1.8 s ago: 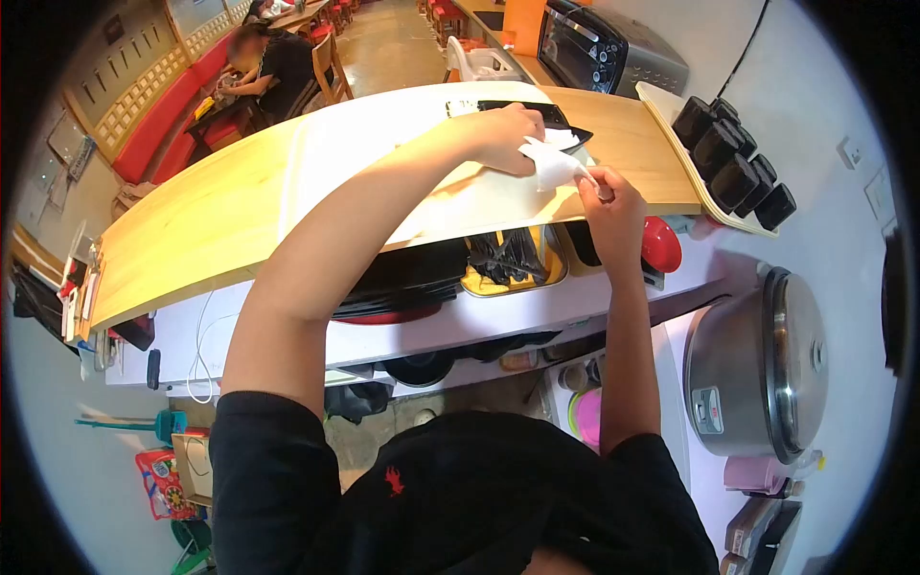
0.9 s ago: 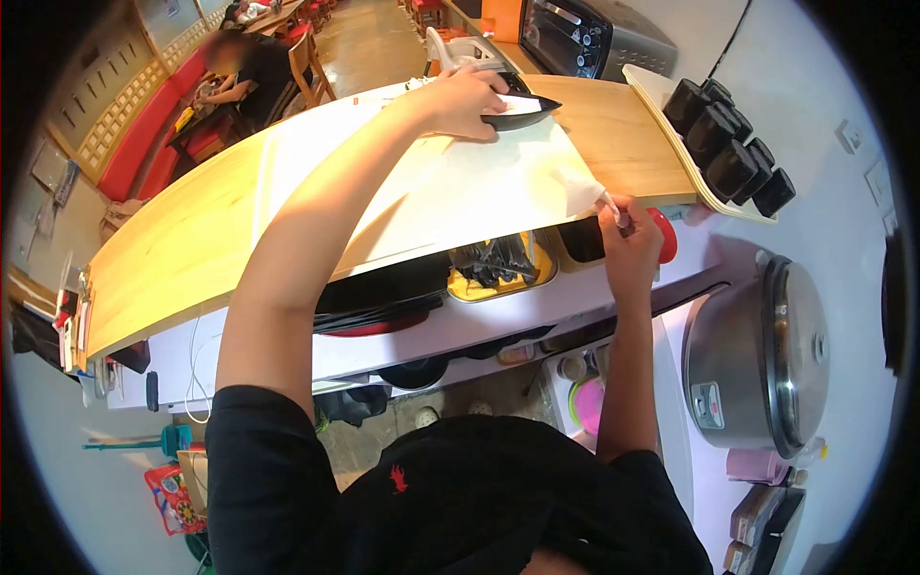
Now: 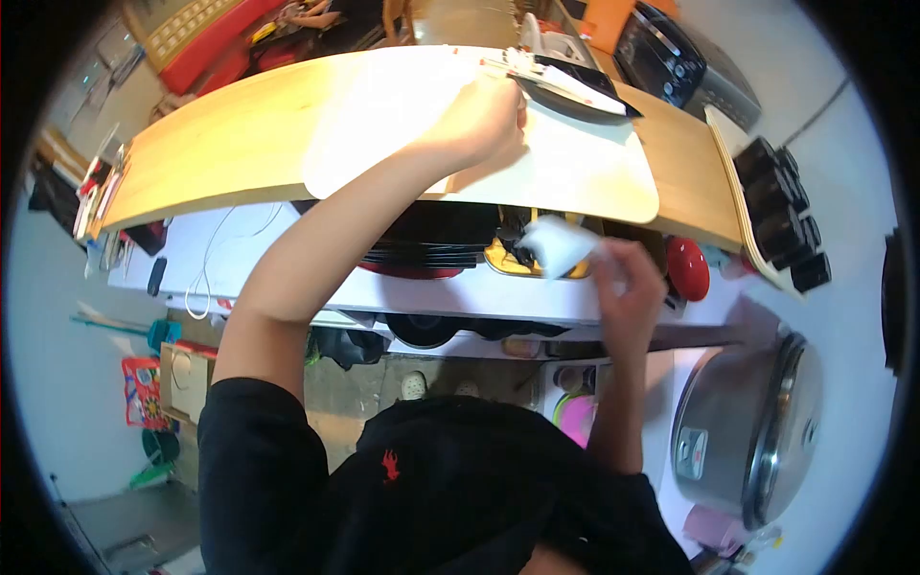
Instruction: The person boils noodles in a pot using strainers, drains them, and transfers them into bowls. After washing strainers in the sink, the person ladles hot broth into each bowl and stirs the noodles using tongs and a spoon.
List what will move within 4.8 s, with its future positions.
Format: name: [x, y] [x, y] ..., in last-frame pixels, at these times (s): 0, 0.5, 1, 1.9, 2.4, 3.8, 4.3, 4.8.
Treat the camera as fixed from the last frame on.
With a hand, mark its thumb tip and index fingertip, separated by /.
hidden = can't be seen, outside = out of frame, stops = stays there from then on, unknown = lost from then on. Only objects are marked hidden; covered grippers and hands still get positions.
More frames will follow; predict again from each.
white paper napkin: [558, 246] [362, 384] [273, 568] hidden hidden hidden hidden hidden
left hand: [512, 123]/[511, 123] [355, 408]/[351, 386] [274, 571]/[267, 566] outside outside outside outside outside
right hand: [597, 260]/[600, 250] [363, 386]/[366, 377] [273, 565]/[265, 561] outside outside outside outside outside

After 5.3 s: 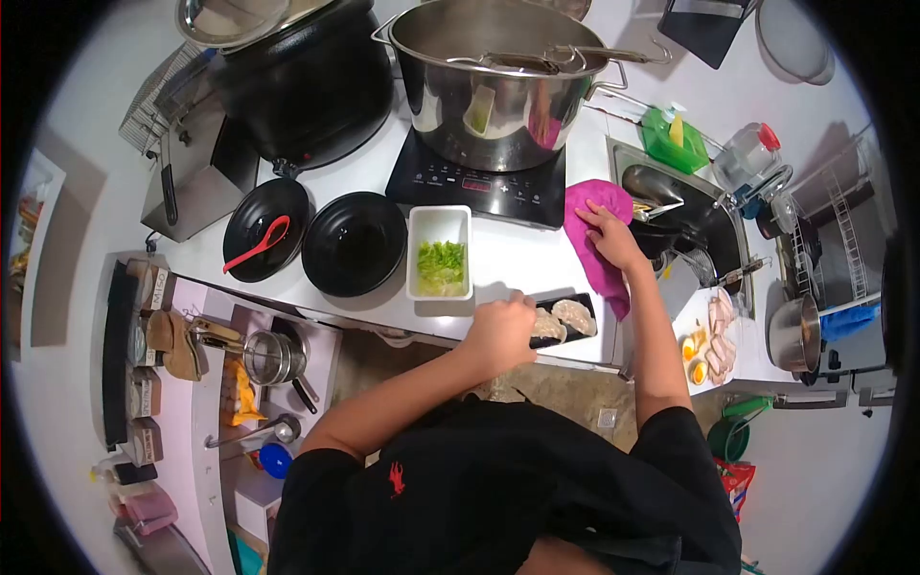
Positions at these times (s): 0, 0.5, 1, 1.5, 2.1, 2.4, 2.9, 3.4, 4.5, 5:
black rectangular plate of dumplings: [556, 322] [560, 307] [548, 303] stops
left hand: [528, 352]/[519, 315] [528, 328]/[537, 261] [215, 241]/[212, 225] [232, 160]/[236, 134] [551, 60]/[567, 59] outside outside [197, 239]/[205, 226] [87, 237]/[94, 229] [436, 63]/[431, 66]
right hand: [591, 235]/[577, 210] [573, 200]/[573, 184] [569, 88]/[592, 69] [580, 43]/[635, 50] [627, 42]/[635, 37] outside outside outside outside outside

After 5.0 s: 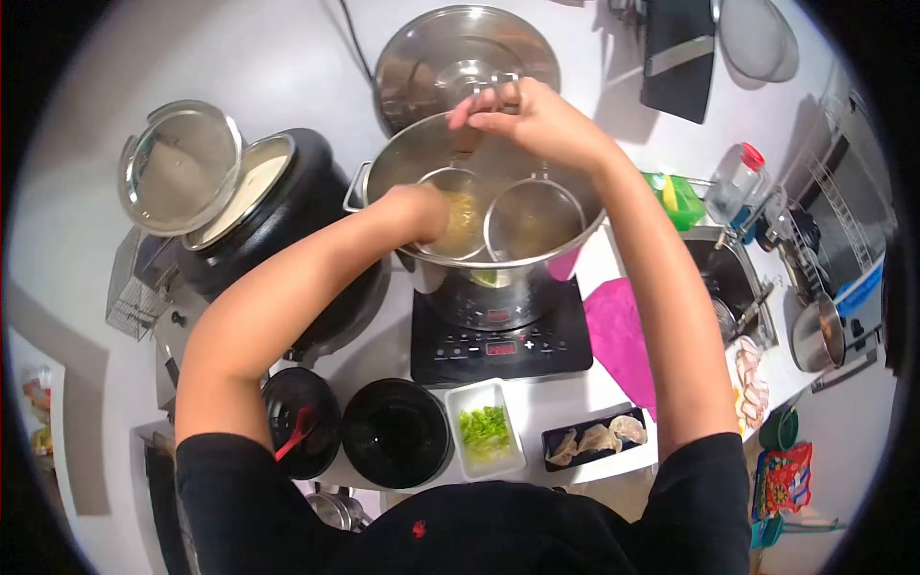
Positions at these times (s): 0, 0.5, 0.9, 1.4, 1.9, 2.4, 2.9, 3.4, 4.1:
wooden-handled mesh noodle strainer: [450, 214] [447, 214] [449, 213] [446, 216] [443, 212] [439, 200] [435, 190] [444, 213] [446, 214]
thin metal tongs: hidden hidden hidden hidden [419, 184] [440, 184] [462, 184] [485, 184] hidden
left hand: [425, 223]/[420, 225] [423, 198]/[418, 200] [425, 198]/[419, 199] [420, 197]/[411, 200] [389, 163]/[388, 172] [509, 226]/[502, 222] [511, 211]/[509, 207] [443, 147]/[446, 146] [422, 196]/[416, 196]
right hand: [476, 122]/[463, 127] [472, 118]/[461, 123] [471, 119]/[461, 124] [462, 139]/[449, 142] [471, 124]/[460, 127] [470, 126]/[460, 129] [475, 128]/[459, 130] [487, 121]/[473, 123] [469, 129]/[457, 130]

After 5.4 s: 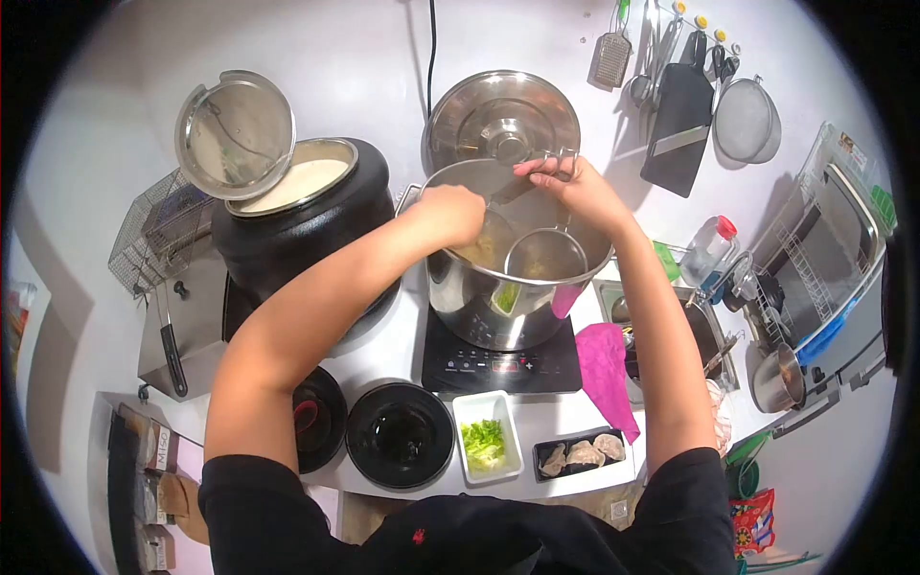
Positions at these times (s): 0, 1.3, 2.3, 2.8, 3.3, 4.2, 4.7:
wooden-handled mesh noodle strainer: [482, 239] [488, 234] [486, 214] [484, 215] [493, 230] stops
left hand: [459, 226]/[457, 222] [457, 219]/[448, 221] [526, 245]/[523, 242] [530, 248]/[528, 243] [472, 174]/[465, 177] [470, 220]/[465, 218] [478, 217]/[474, 213]
right hand: [533, 177]/[520, 175] [524, 188]/[514, 183] [533, 180]/[524, 178] [530, 181]/[521, 181] [544, 162]/[532, 157] [538, 169]/[525, 163] [539, 168]/[525, 163]

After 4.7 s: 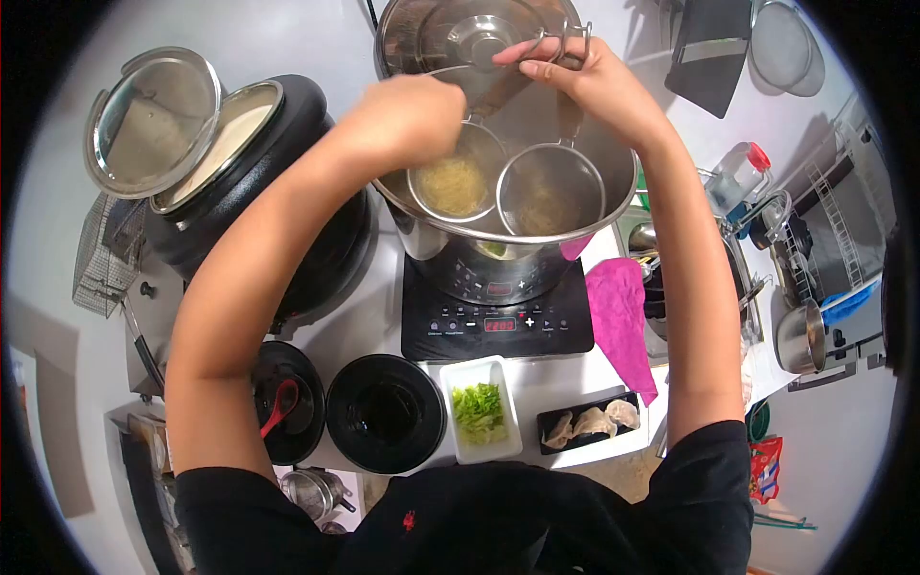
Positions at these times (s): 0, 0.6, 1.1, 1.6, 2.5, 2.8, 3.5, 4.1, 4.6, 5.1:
wooden-handled mesh noodle strainer: [457, 172] [457, 170] [421, 149] [463, 210] [450, 197] [446, 192] stops
thin metal tongs: hidden hidden hidden hidden [224, 498] [361, 475] [539, 430] [295, 540] hidden hidden
left hand: [439, 148]/[434, 141] [428, 145]/[420, 148] [494, 189]/[486, 187] [457, 173]/[468, 165] [215, 548]/[214, 538] [292, 498]/[299, 481] [451, 459]/[471, 441] [289, 558]/[288, 559] [312, 393]/[321, 355] [576, 121]/[555, 109]
right hand: [521, 70]/[500, 64] [518, 66]/[490, 47] [503, 50]/[474, 33] [528, 64]/[536, 63] [624, 23]/[624, 13] [604, 68]/[624, 58] [602, 460]/[600, 450] [611, 386]/[598, 374] [687, 166]/[686, 94] [596, 27]/[614, 7]

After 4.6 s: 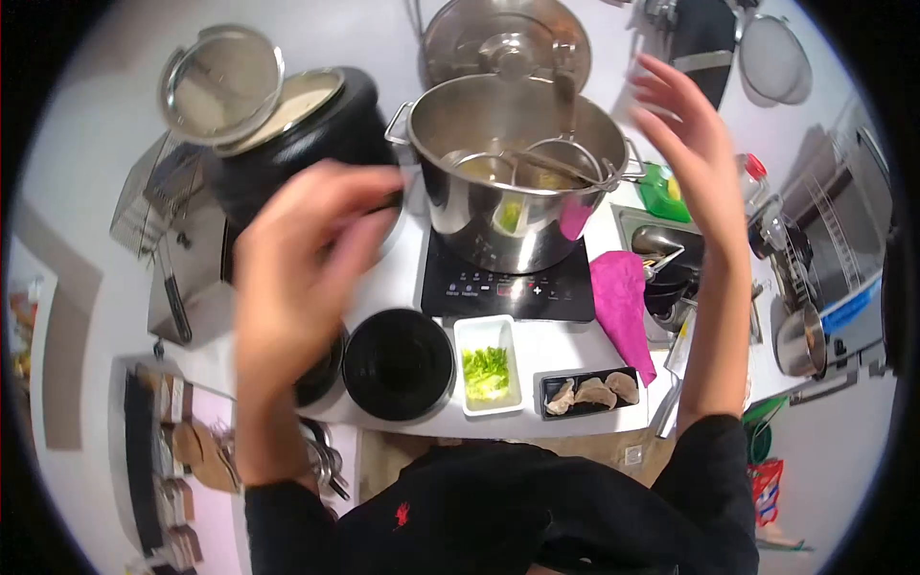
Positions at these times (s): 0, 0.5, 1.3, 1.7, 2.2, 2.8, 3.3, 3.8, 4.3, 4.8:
wooden-handled mesh noodle strainer: [479, 168] [473, 158] [476, 151] [479, 147] [478, 149] [483, 76] [465, 27] [459, 3] [463, 99] [470, 116]
wooden-handled mesh noodle strainer: [558, 164] [564, 164] [562, 157] [561, 153] [557, 146] [589, 89] [615, 53] [632, 35] [588, 118] [602, 128]
left hand: [375, 227]/[391, 198] [571, 106]/[558, 101] unknown
right hand: [634, 114]/[634, 73] [594, 43]/[611, 28] unknown

